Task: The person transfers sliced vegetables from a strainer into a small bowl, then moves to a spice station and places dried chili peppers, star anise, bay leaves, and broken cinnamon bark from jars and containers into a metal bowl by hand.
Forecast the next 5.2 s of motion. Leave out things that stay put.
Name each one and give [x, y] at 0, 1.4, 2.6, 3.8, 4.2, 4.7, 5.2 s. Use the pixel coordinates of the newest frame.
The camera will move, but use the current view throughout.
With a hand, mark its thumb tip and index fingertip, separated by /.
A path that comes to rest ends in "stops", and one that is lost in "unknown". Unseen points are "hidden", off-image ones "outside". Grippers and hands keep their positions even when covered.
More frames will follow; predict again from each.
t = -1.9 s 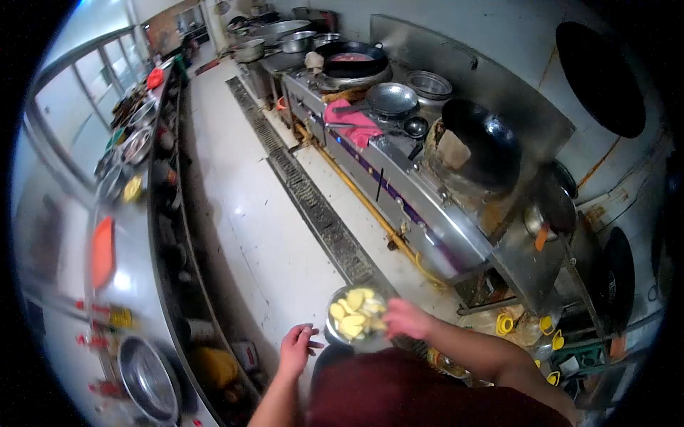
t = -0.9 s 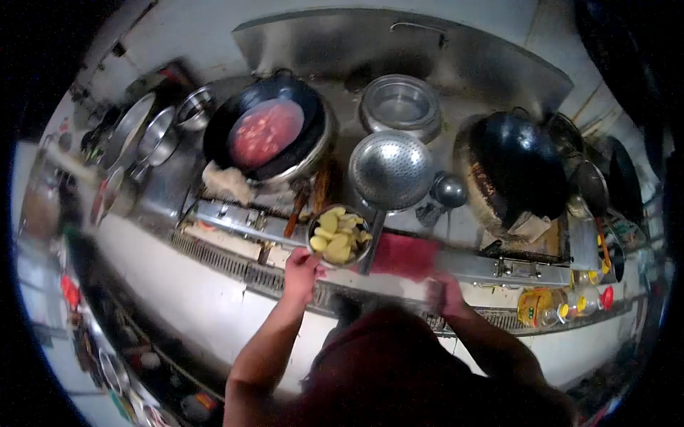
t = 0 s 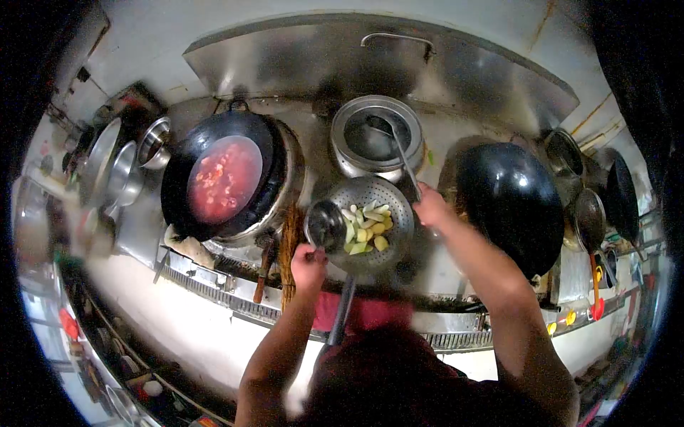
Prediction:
small steel bowl: [325, 226] [234, 298] [258, 291] stops
long-handled steel ladle: [398, 146] [427, 207] [395, 93] [399, 157] [423, 188] [434, 231] [426, 220]
left hand: [320, 249]/[316, 248] [232, 315]/[233, 315] [259, 320]/[255, 320] [364, 247]/[366, 233] [371, 235]/[370, 225] [374, 236]/[370, 236] [370, 231]/[370, 229]
right hand: [416, 202]/[420, 190] [449, 336]/[451, 306] [407, 136]/[403, 134] [431, 183]/[421, 179] [479, 238]/[467, 229] [469, 321]/[468, 285] [465, 321]/[464, 285]

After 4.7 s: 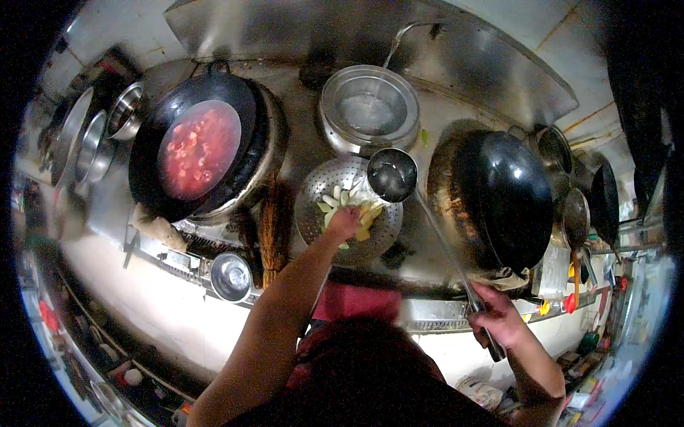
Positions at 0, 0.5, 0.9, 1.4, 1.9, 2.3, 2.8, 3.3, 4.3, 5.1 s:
long-handled steel ladle: [431, 219] [424, 205] [415, 137] [395, 135] [430, 177] [431, 221] [429, 160] [400, 135] [414, 216] [394, 127]
left hand: [361, 217]/[356, 217] [357, 211]/[356, 209] [361, 226]/[358, 211] [364, 223]/[361, 215] [366, 211]/[363, 215] [365, 219]/[355, 210] [366, 215]/[360, 209] [348, 209]/[343, 204] [366, 229]/[375, 216] [369, 246]/[379, 230]
right hand: [473, 323]/[471, 283] [466, 321]/[466, 283] [435, 226]/[438, 195] [431, 170]/[422, 167] [497, 261]/[473, 240] [472, 321]/[471, 280] [454, 262]/[456, 225] [425, 165]/[415, 163] [463, 323]/[460, 282] [414, 179]/[414, 176]

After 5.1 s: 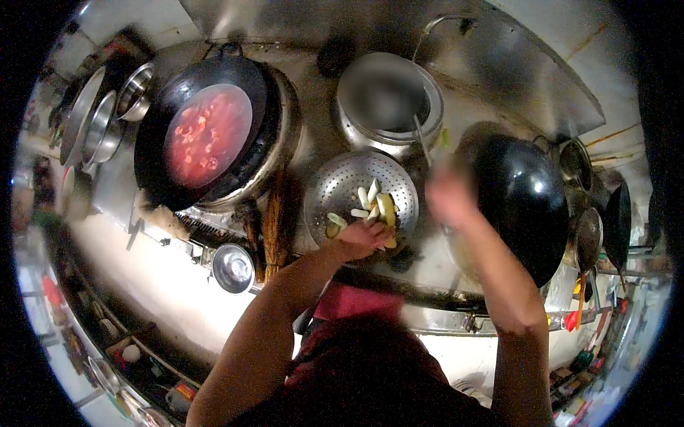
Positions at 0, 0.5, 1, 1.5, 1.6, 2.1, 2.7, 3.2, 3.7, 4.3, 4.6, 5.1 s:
small steel bowl: [233, 267] [233, 267] [233, 267] [233, 267] [233, 267] [233, 267] [234, 264] [259, 253] [299, 246] [298, 246] [304, 242] [293, 247]
sliced ginger and scallion pieces: [370, 211] [376, 214] [380, 224] [385, 217] [383, 218] [366, 223] [344, 220] [349, 220] [346, 223] [295, 248] [302, 246] [289, 248]
long-handled steel ladle: [417, 128] [434, 143] [445, 249] [458, 221] [459, 229] [432, 259] [404, 239] stops
left hand: [377, 248]/[389, 232] [371, 232]/[371, 219] [367, 213]/[366, 202] [367, 214]/[371, 200] [363, 213]/[365, 202] [255, 238]/[245, 227] [232, 287]/[230, 286] [245, 278]/[244, 274] [281, 264]/[282, 260] [280, 267]/[280, 266] [290, 262]/[289, 256] [278, 268]/[277, 265]
right hand: [432, 185]/[432, 182] [490, 205]/[467, 188] [490, 335]/[483, 295] [467, 341]/[476, 308] [461, 339]/[468, 312] [433, 327]/[437, 311] [347, 242]/[340, 215] [358, 220]/[357, 201] [343, 232]/[338, 195] [335, 222]/[333, 215] [337, 247]/[329, 217] [357, 227]/[357, 213]

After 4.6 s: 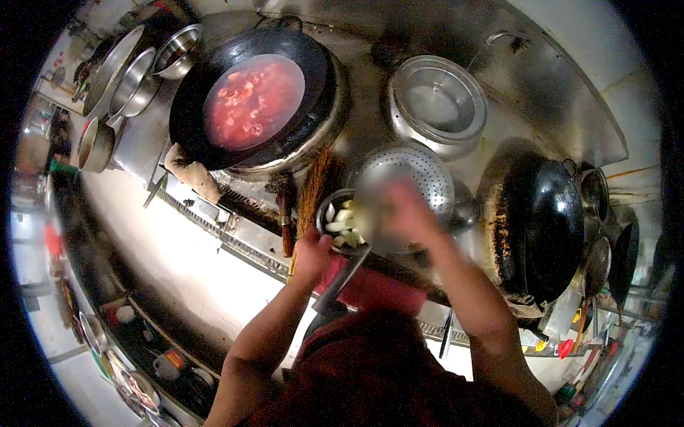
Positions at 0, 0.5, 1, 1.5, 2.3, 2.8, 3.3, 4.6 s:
small steel bowl: [342, 221] [329, 223] [348, 222] [336, 225] [344, 226] [327, 222] [330, 223] [367, 224]
sliced ginger and scallion pieces: [343, 223] [330, 224] [350, 223] [337, 225] [343, 226] [328, 223] [330, 224] [364, 223]
left hand: [326, 238]/[326, 233] [313, 243]/[312, 240] [340, 239]/[334, 237] [318, 243]/[320, 236] [327, 243]/[327, 237] [308, 244]/[309, 233] [309, 242]/[310, 236] [349, 238]/[351, 232]
right hand: [379, 229]/[376, 198] [390, 217]/[392, 202] [368, 212]/[374, 202] [386, 198]/[390, 180] [359, 227]/[356, 208] [376, 241]/[375, 210] [392, 255]/[394, 240] [369, 224]/[370, 209]

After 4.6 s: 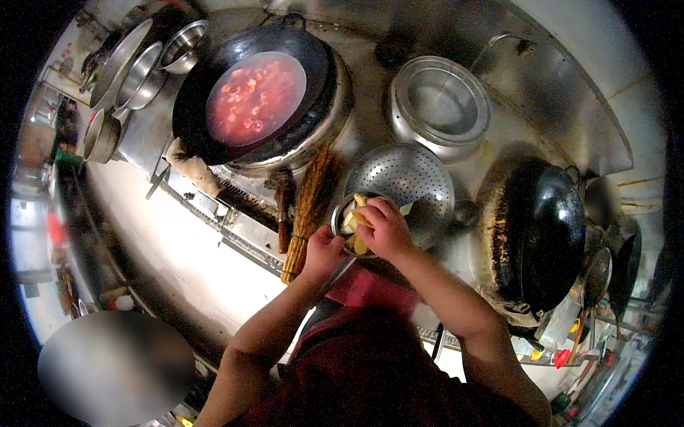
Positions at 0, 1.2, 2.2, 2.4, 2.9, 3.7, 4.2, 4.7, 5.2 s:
small steel bowl: [358, 224] [386, 310] outside outside outside outside outside outside outside
sliced ginger and scallion pieces: [356, 223] [383, 314] outside outside outside outside outside outside outside
left hand: [342, 238]/[345, 232] [386, 316]/[391, 304] outside outside outside outside outside outside outside
right hand: [361, 224]/[362, 210] [401, 343]/[422, 322] outside outside outside outside outside outside outside

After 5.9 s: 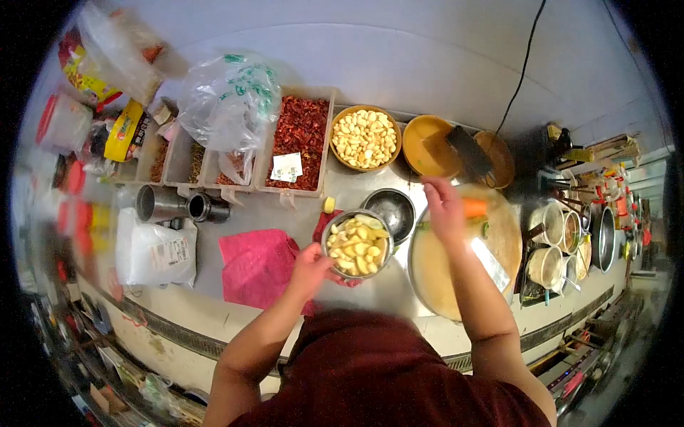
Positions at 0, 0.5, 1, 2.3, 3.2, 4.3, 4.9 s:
small steel bowl: [357, 244] [295, 251] [269, 251] stops
sliced ginger and scallion pieces: [357, 246] [295, 252] [268, 252] stops
handful of peeled garlic cloves: [358, 241] [296, 248] [276, 251] hidden hidden hidden hidden
wide steel bowl: [389, 215] [389, 219] [355, 236] [261, 239] [280, 211] [188, 249] [203, 228]
handful of dried red chilies: hidden hidden hidden [284, 123] [256, 210] [181, 251] [199, 229]
clear plastic bag with green print: [230, 106] [230, 106] [230, 106] [230, 106] [230, 106] [229, 88] [234, 94]
left hand: [333, 260]/[332, 256] [278, 270]/[275, 266] [264, 272]/[258, 264] [224, 242]/[233, 232] [242, 209]/[258, 202] [161, 241]/[177, 236] [174, 220]/[193, 218]
right hand: [418, 198]/[419, 185] [413, 216]/[417, 208] [387, 236]/[394, 233] [281, 130]/[287, 106] [263, 185]/[257, 185] [230, 150]/[234, 138] [224, 171]/[228, 166]

